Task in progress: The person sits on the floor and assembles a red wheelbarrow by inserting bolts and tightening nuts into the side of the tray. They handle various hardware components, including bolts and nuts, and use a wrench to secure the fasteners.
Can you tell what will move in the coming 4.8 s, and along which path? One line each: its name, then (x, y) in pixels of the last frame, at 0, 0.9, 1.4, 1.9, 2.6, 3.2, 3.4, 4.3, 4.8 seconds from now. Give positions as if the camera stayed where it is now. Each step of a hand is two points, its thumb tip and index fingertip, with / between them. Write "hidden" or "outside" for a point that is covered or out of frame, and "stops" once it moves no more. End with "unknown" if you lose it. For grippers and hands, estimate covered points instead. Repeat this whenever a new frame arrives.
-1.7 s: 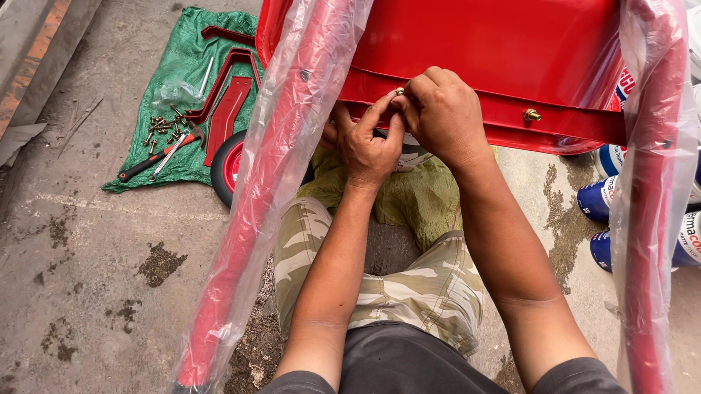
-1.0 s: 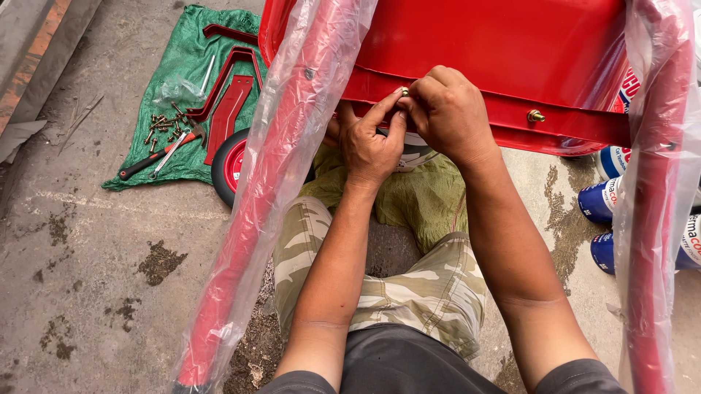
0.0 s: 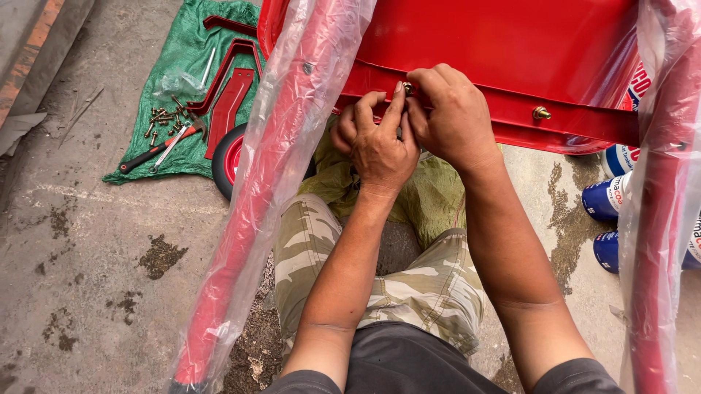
brass nut: (407, 88) (406, 86) (407, 87) (406, 89) (403, 88) (404, 89) (401, 89) (401, 89) (392, 89)
left hand: (406, 120)/(404, 94) (403, 119)/(402, 94) (402, 118)/(403, 93) (401, 119)/(401, 94) (406, 107)/(400, 93) (408, 113)/(401, 92) (409, 114)/(401, 94) (411, 113)/(402, 92) (527, 150)/(531, 128)
right hand: (413, 100)/(413, 85) (408, 97)/(422, 98) (405, 97)/(421, 96) (409, 101)/(413, 90) (406, 95)/(423, 104) (400, 97)/(422, 95) (404, 97)/(426, 105) (406, 102)/(416, 98) (548, 117)/(562, 124)

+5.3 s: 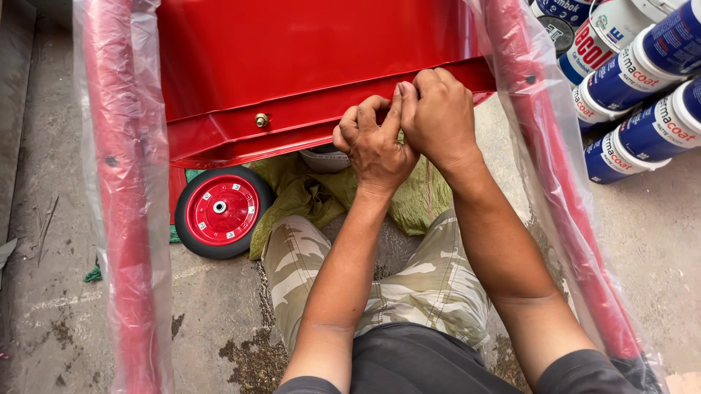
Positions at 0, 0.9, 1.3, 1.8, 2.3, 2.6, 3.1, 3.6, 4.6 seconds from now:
left hand: (407, 122)/(401, 94) (380, 123)/(376, 108) (391, 118)/(391, 109) (360, 99)/(354, 76) unknown
right hand: (407, 92)/(422, 103) (395, 110)/(401, 108) (402, 106)/(407, 111) (377, 91)/(375, 85) unknown

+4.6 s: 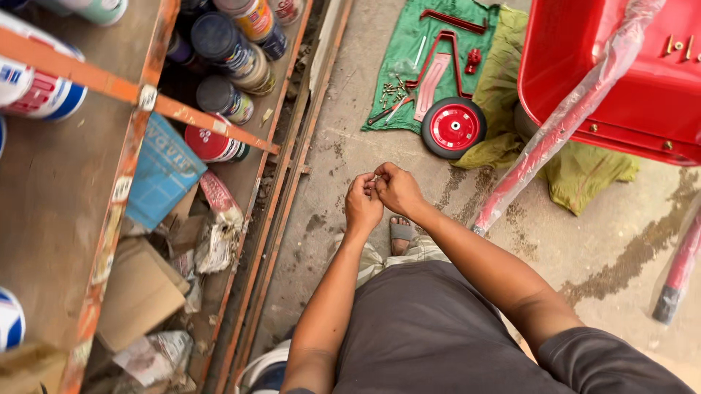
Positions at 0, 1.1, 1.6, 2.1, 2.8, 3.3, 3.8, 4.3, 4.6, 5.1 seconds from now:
left hand: (373, 195)/(375, 183) (386, 137)/(393, 133) (384, 140)/(390, 137) (405, 138)/(410, 136) (409, 123)/(403, 122) (409, 114)/(400, 113) (463, 77)/(456, 77) (448, 14)/(443, 10) outside (421, 47)/(417, 48)
right hand: (381, 186)/(378, 181) (399, 141)/(399, 137) (398, 141)/(398, 135) (418, 139)/(418, 136) (421, 122)/(420, 119) (420, 107)/(417, 108) (474, 77)/(471, 78) (456, 11)/(454, 15) outside (423, 47)/(426, 47)

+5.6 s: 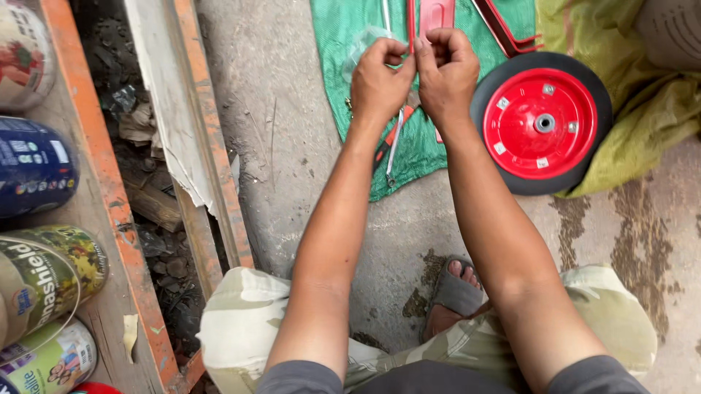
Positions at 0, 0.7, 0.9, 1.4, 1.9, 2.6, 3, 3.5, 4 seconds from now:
left hand: (416, 59)/(408, 62) (377, 131)/(370, 131) (375, 146)/(366, 146) (383, 146)/(376, 141) (384, 133)/(378, 126) (371, 128)/(364, 120) (359, 131)/(351, 124) (351, 137)/(343, 127) (340, 151)/(331, 135)
right hand: (420, 46)/(429, 43) (377, 124)/(379, 123) (387, 129)/(390, 125) (392, 133)/(398, 121) (390, 120)/(396, 106) (377, 108)/(380, 95) (364, 116)/(366, 101) (354, 120)/(353, 106) (338, 119)/(345, 114)

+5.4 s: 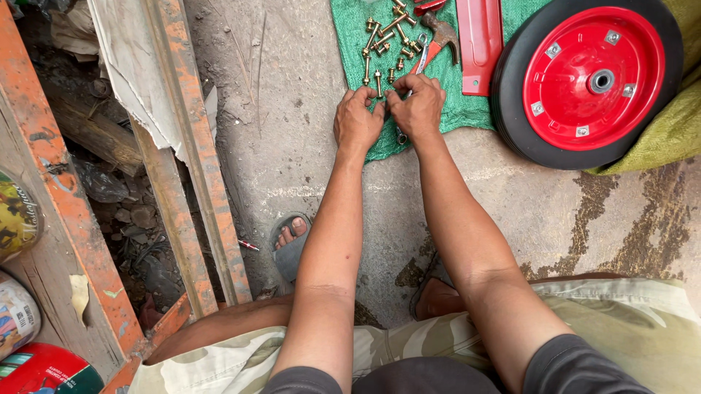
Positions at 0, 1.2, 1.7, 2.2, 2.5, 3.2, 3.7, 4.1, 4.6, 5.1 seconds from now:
long brass bolt with nut: (379, 83) (378, 72) (407, 88) (397, 109) (399, 107) (396, 103) (394, 108) (396, 110) (396, 111) (397, 117)
left hand: (381, 110)/(378, 101) (379, 93)/(374, 85) (403, 109)/(403, 99) (398, 123)/(398, 110) (406, 113)/(400, 101) (398, 104)/(396, 91) (402, 107)/(399, 95) (405, 109)/(401, 101) (402, 106)/(400, 103) (404, 119)/(400, 107)
right hand: (387, 94)/(393, 93) (414, 94)/(419, 87) (410, 90)/(411, 84) (403, 87)/(404, 94) (404, 90)/(407, 86) (405, 84)/(409, 105) (394, 104)/(398, 107) (396, 102)/(396, 120) (390, 112)/(397, 99) (391, 109)/(396, 114)

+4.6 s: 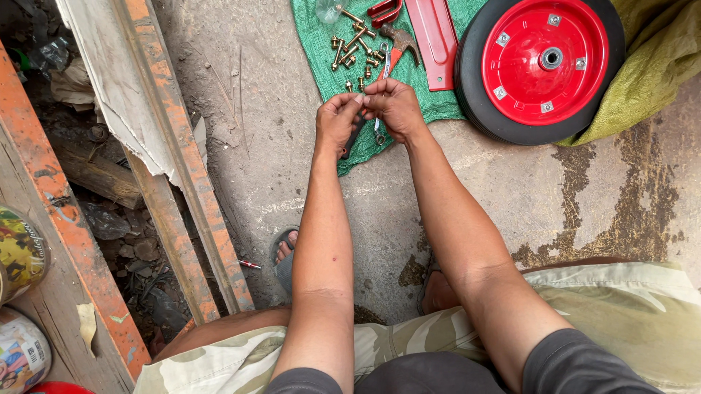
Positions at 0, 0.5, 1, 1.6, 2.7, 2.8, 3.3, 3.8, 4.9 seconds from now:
long brass bolt with nut: (363, 100) (364, 106) (367, 72) (372, 63) (382, 50) (392, 51) (376, 57) (422, 7) hidden
left hand: (366, 94)/(365, 92) (371, 106)/(366, 97) (368, 75)/(367, 62) (372, 67)/(372, 55) (377, 49)/(377, 37) (376, 49)/(375, 38) (366, 53)/(365, 39) outside unknown
right hand: (357, 101)/(362, 90) (357, 99)/(363, 103) (370, 79)/(373, 74) (368, 65)/(377, 69) (384, 46)/(390, 55) (383, 60)/(391, 46) (383, 58)/(389, 38) (420, 18)/outside unknown

